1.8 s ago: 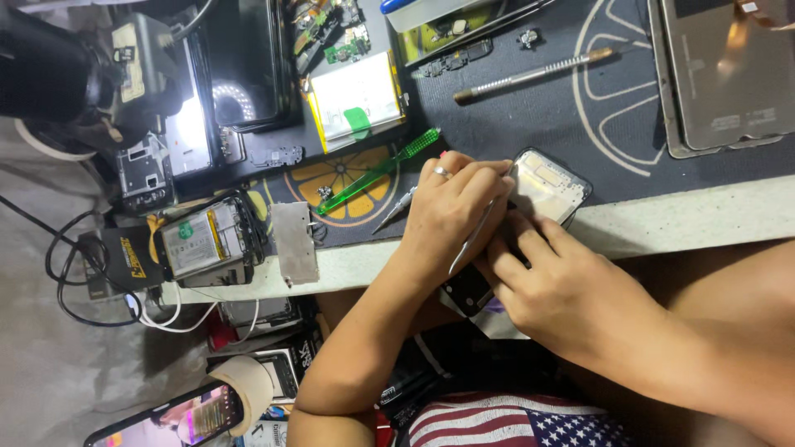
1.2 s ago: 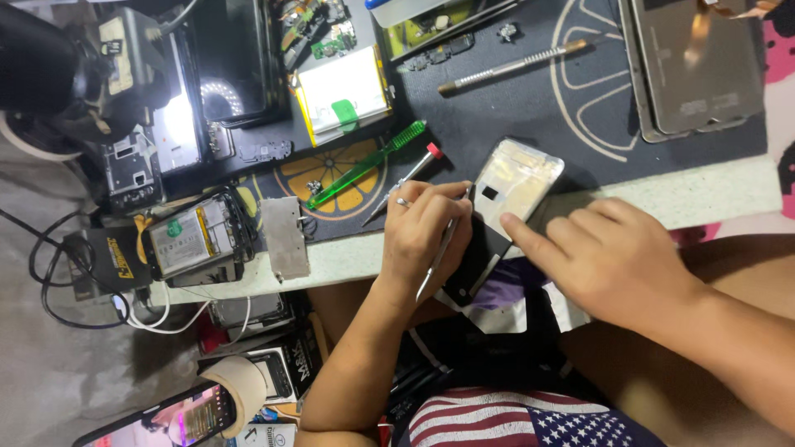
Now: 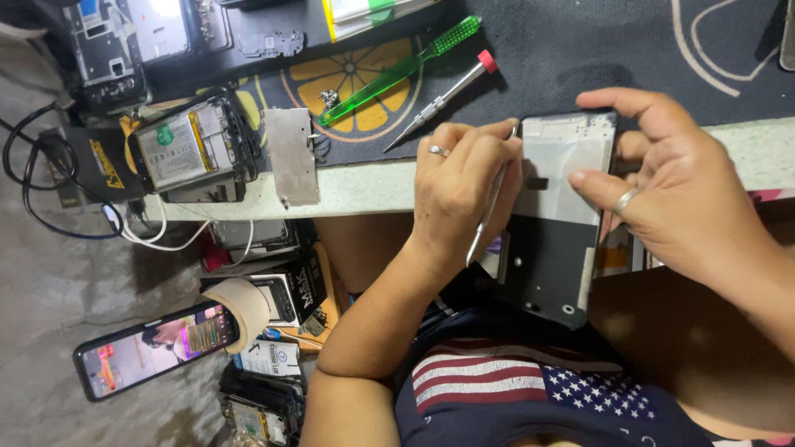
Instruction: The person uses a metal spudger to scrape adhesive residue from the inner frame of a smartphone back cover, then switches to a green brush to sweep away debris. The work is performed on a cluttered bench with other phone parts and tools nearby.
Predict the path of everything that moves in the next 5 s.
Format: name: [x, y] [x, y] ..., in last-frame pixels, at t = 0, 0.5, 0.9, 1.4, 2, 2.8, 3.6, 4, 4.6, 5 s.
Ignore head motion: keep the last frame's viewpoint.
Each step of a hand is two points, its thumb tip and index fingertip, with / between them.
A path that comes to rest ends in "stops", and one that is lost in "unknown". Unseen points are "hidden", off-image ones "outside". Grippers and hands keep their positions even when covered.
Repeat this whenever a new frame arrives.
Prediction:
black and silver smartphone frame: [555, 219] [558, 212] [560, 211] [561, 213] [557, 215] [558, 211] [572, 210] [580, 206] [573, 205] [571, 199]
metal spudger: [491, 199] [473, 220] [489, 207] [508, 196] [477, 170] [498, 149] [520, 141] [521, 142] [522, 136] [512, 132]
left hand: [519, 153]/[514, 152] [503, 183]/[500, 174] [518, 169]/[516, 160] [532, 161]/[534, 139] [517, 158]/[515, 141] [528, 122]/[529, 108] [528, 121]/[544, 98] [525, 126]/[548, 92] [526, 119]/[542, 91] [511, 123]/[535, 88]
right hand: [576, 181]/[586, 102] [576, 177]/[598, 101] [578, 177]/[604, 103] [583, 178]/[598, 109] [579, 180]/[594, 110] [579, 173]/[592, 100] [580, 171]/[579, 95] [586, 164]/[582, 85] [577, 163]/[573, 87] [576, 156]/[570, 85]

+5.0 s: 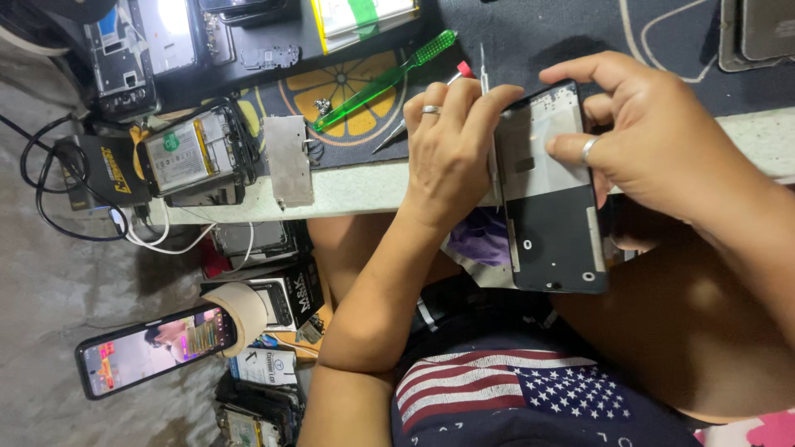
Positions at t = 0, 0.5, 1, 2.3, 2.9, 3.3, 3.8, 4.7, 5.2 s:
black and silver smartphone frame: [549, 191] [543, 199] [550, 206] [538, 206] [536, 208] [535, 206] [533, 207] stops
metal spudger: [491, 128] [404, 193] [444, 206] [450, 188] [454, 195] [452, 193] [450, 196] [483, 190] [485, 184]
left hand: [490, 119]/[510, 85] [453, 175]/[448, 153] [479, 172]/[464, 169] [480, 152]/[461, 153] [482, 155]/[467, 157] [483, 156]/[463, 159] [481, 158]/[463, 160] [496, 150]/[486, 152] [503, 141]/[491, 144]
right hand: [552, 150]/[544, 84] [545, 153]/[548, 89] [553, 157]/[561, 87] [542, 159]/[556, 91] stops

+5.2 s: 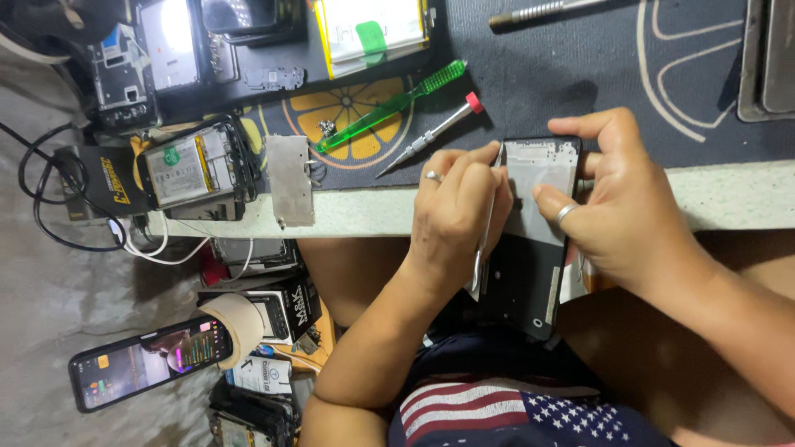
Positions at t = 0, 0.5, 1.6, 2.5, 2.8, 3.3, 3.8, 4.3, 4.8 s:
black and silver smartphone frame: [528, 240] [528, 238] [560, 243] [562, 244] [575, 240] [567, 240] [567, 237] [609, 229] [612, 232]
metal spudger: [487, 217] [486, 224] [470, 230] [472, 228] [470, 221] [472, 221] [468, 224] [470, 231] [500, 200]
left hand: [506, 176]/[494, 180] [506, 177]/[493, 181] [497, 189]/[484, 191] [500, 192]/[487, 192] [500, 186]/[481, 195] [502, 184]/[486, 192] [495, 183]/[485, 183] [493, 199]/[489, 192] [537, 172]/[538, 153]
right hand: [539, 194]/[561, 129] [542, 194]/[562, 130] [557, 185]/[586, 125] [562, 189]/[589, 128] [565, 186]/[587, 124] [559, 185]/[587, 124] [562, 182]/[584, 122] [572, 167]/[565, 117] [570, 167]/[573, 126]

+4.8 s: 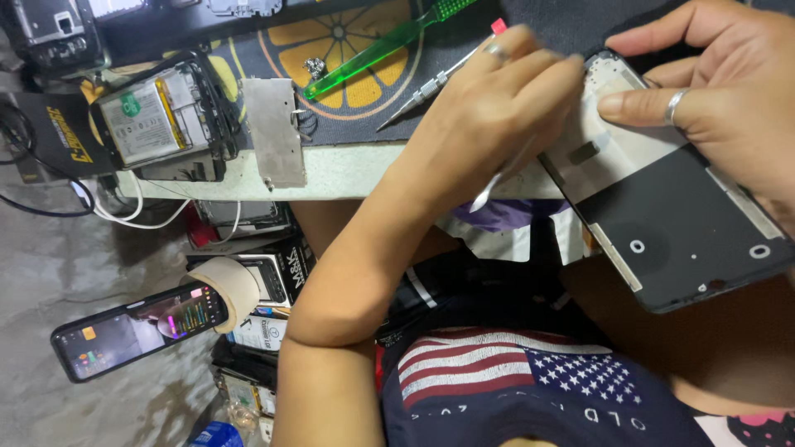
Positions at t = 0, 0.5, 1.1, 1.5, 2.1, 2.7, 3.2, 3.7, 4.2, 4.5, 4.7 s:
black and silver smartphone frame: [653, 181] [654, 176] [654, 176] [652, 178] [649, 178] [648, 174] [647, 178] [639, 171] [631, 170] stops
metal spudger: [523, 144] [536, 125] [507, 141] [532, 126] [466, 162] [470, 126] [511, 108] [504, 112] [510, 109] [532, 85] [543, 88]
left hand: [573, 107]/[579, 81] [575, 91]/[580, 72] [543, 108]/[540, 103] [584, 89]/[571, 78] [519, 119]/[515, 107] [508, 117]/[509, 100] [526, 99]/[532, 100] [524, 98]/[533, 95] [531, 84]/[544, 82] [554, 72]/[559, 72] [558, 60]/[566, 52]

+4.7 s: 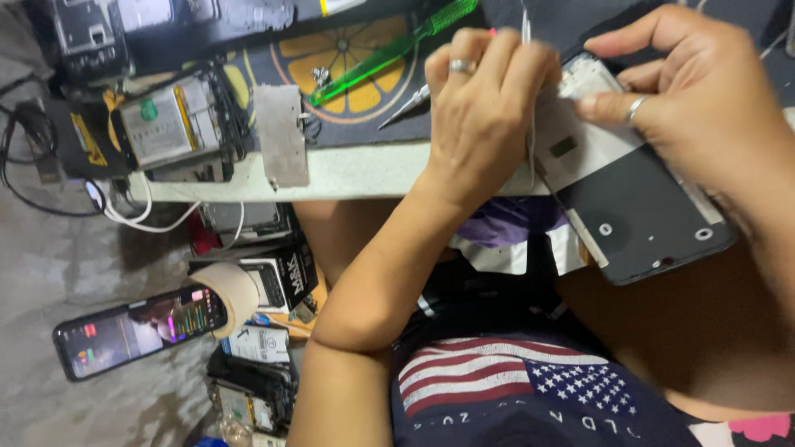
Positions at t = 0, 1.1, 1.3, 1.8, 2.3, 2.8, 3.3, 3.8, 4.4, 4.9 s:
black and silver smartphone frame: [617, 170] [619, 161] [623, 164] [645, 156] [634, 156] [645, 169] [645, 174] [648, 171] stops
metal spudger: [530, 97] [472, 124] [487, 116] [521, 102] [395, 207] [457, 191] [443, 190] [452, 197] [461, 207] [425, 198]
left hand: [543, 72]/[550, 65] [492, 107]/[492, 108] [506, 90]/[507, 90] [525, 78]/[528, 75] [457, 185]/[443, 137] [479, 170]/[480, 152] [474, 166]/[472, 155] [460, 191]/[458, 181] [474, 182]/[469, 166] [505, 186]/[511, 113]
right hand: [585, 105]/[591, 50] [577, 98]/[584, 39] [580, 99]/[589, 43] [593, 94]/[595, 45] [586, 95]/[589, 84] [597, 103]/[592, 57] [597, 104]/[593, 57] [602, 105]/[596, 55] [600, 99]/[595, 55] [597, 98]/[594, 46]

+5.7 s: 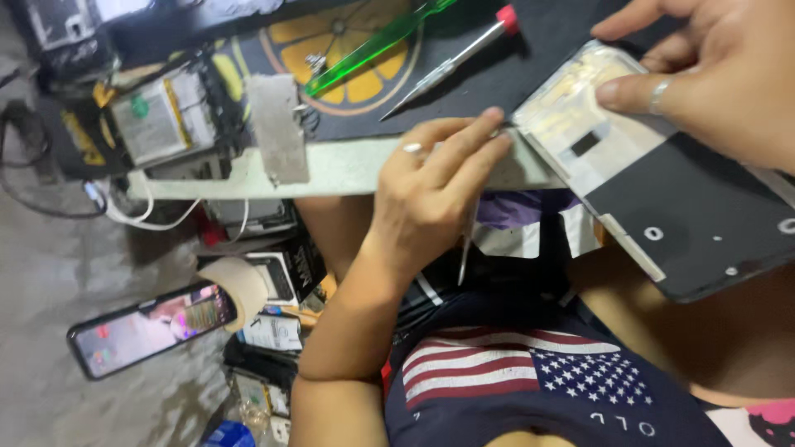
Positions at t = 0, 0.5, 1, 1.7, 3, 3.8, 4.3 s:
black and silver smartphone frame: [657, 166] [660, 162] [662, 161] stops
metal spudger: [478, 200] [459, 176] [462, 178] [493, 180] [491, 174] [544, 120] [534, 135]
left hand: [485, 149]/[501, 119] [498, 143]/[494, 131] [496, 146]/[495, 136] [501, 159]/[517, 134] [511, 151]/[528, 120] [563, 100]/[581, 61] [552, 113]/[570, 78]
right hand: [610, 87]/[608, 29] [606, 86]/[608, 28] [605, 84]/[609, 24] [601, 82]/[596, 34] [603, 78]/[598, 32] [596, 79]/[595, 39] [597, 80]/[596, 38]

